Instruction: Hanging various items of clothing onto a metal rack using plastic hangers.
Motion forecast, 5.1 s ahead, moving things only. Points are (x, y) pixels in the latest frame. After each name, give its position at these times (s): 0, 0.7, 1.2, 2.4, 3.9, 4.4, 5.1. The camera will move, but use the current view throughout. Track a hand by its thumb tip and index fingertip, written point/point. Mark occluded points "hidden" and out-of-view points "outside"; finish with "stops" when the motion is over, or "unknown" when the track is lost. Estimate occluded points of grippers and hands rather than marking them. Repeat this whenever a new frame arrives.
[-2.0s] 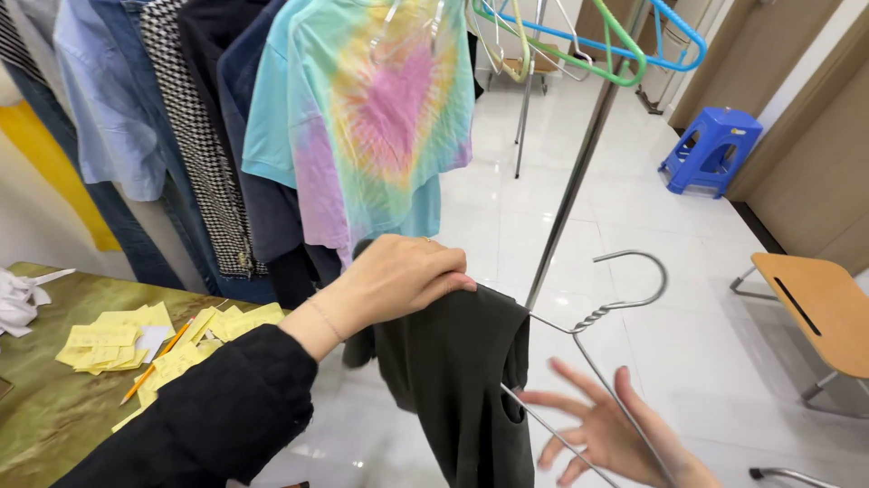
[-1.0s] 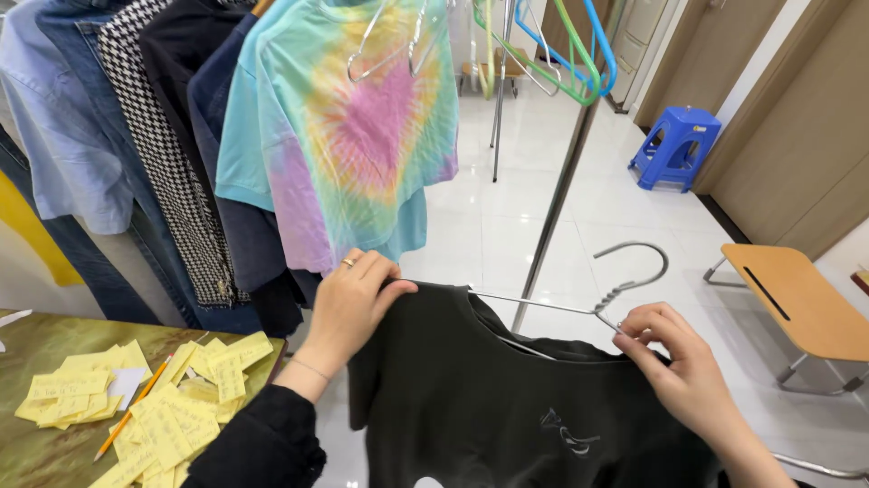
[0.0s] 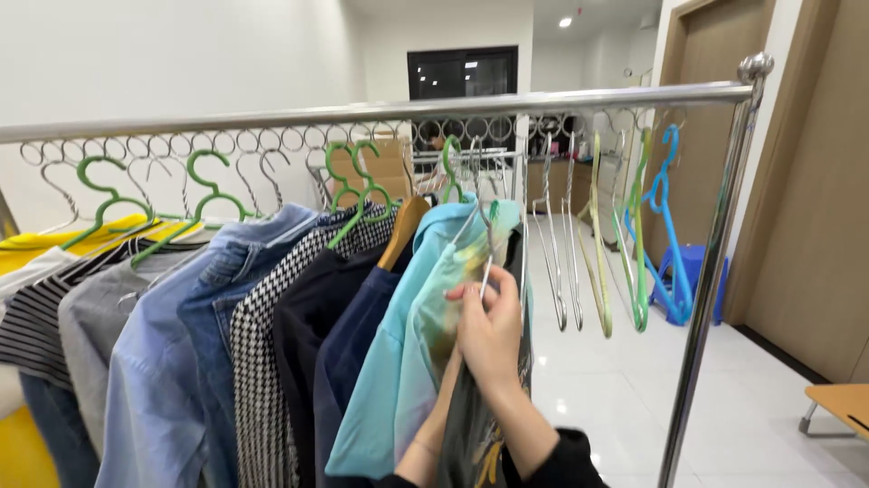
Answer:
dark gray printed T-shirt: (472, 427) (489, 366) (495, 338) (490, 368) stops
silver wire hanger: (489, 258) (486, 197) (490, 198) hidden hidden hidden hidden
left hand: (467, 348)/(482, 355) (465, 291)/(469, 292) (517, 454)/(500, 408) unknown
right hand: (472, 289)/(482, 269) (482, 217)/(489, 206) (487, 458)/(490, 413) outside unknown

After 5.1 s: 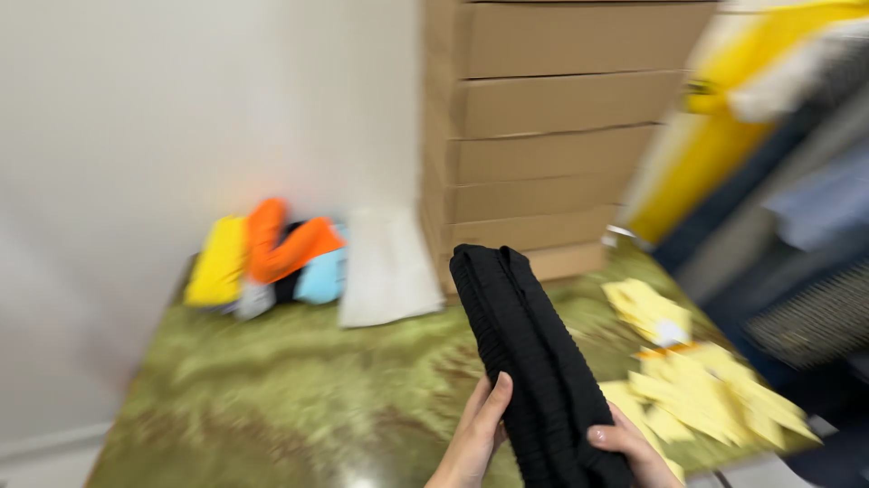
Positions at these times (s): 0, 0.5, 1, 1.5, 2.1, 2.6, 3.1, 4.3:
black ribbed pants: (536, 366) outside outside outside outside outside outside hidden
left hand: (505, 375)/(519, 358) outside outside outside outside outside outside outside
right hand: (589, 432)/(554, 390) outside outside outside unknown

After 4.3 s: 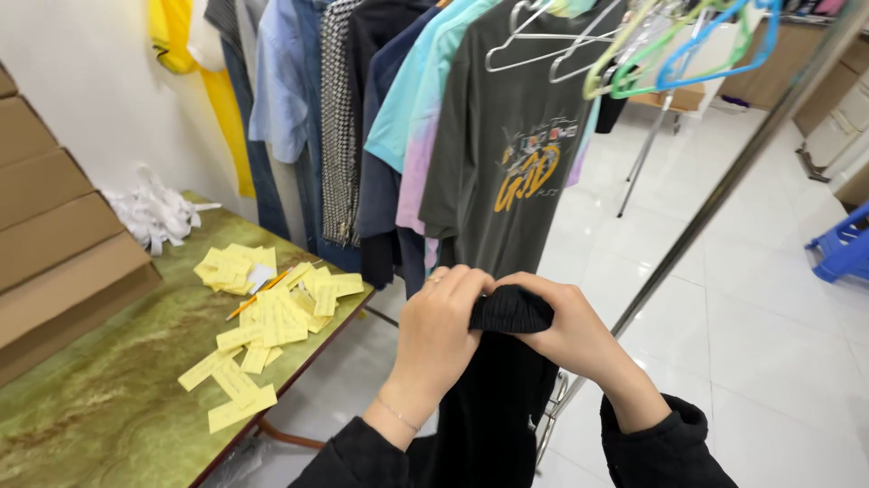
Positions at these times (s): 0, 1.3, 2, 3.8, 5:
black ribbed pants: (496, 386) (468, 217) (464, 149) (483, 296) (554, 318)
silver wire hanger: (543, 41) (543, 41) (582, 6) hidden (846, 299)
left hand: (476, 308)/(487, 295) (463, 121)/(468, 129) (472, 71)/(476, 77) (503, 157)/(512, 158) (608, 226)/(560, 200)
right hand: (508, 330)/(489, 288) outside (565, 10)/outside unknown

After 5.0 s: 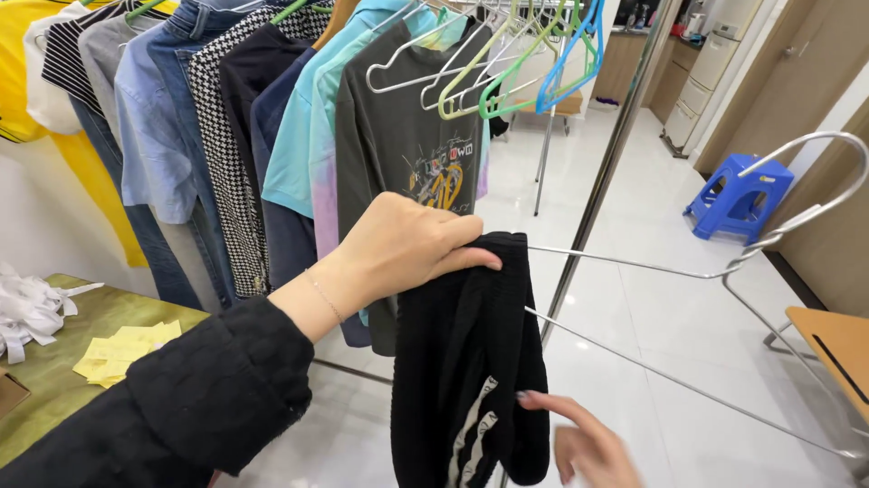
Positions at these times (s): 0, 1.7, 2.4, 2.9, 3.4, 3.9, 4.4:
black ribbed pants: (468, 366) (435, 221) (456, 52) (441, 130) (427, 171) stops
silver wire hanger: (706, 305) (444, 213) outside (446, 8) (435, 5) hidden hidden
left hand: (497, 263)/(446, 245) (398, 96)/(397, 73) (394, 125)/(407, 104) (409, 131)/(422, 114) (369, 219)/(368, 197) (178, 377)/(176, 347) outside
right hand: (532, 440)/(520, 402) (430, 265)/(437, 251) (419, 59)/(428, 48) (433, 56)/(452, 44) (436, 235)/(432, 221) (380, 283)/(383, 259) outside

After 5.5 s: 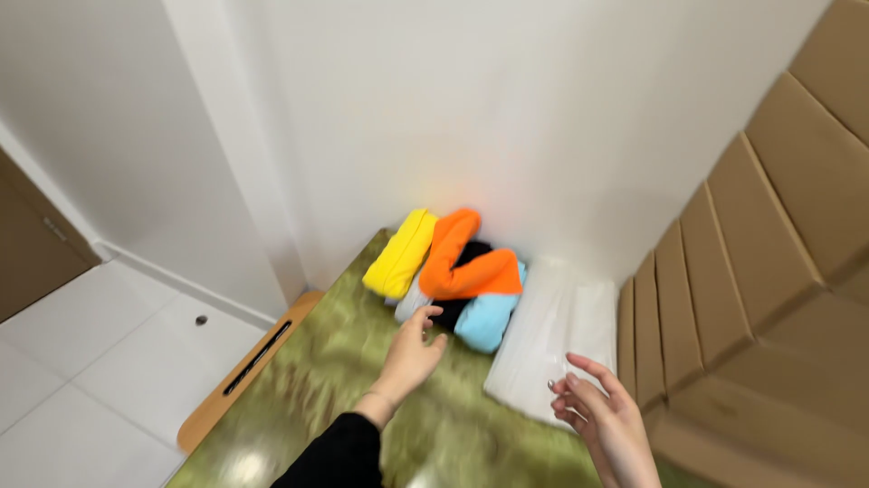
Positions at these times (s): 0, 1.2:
orange garment: (462, 264) outside
left hand: (443, 337)/(441, 312) outside
right hand: (573, 379)/(569, 360) outside

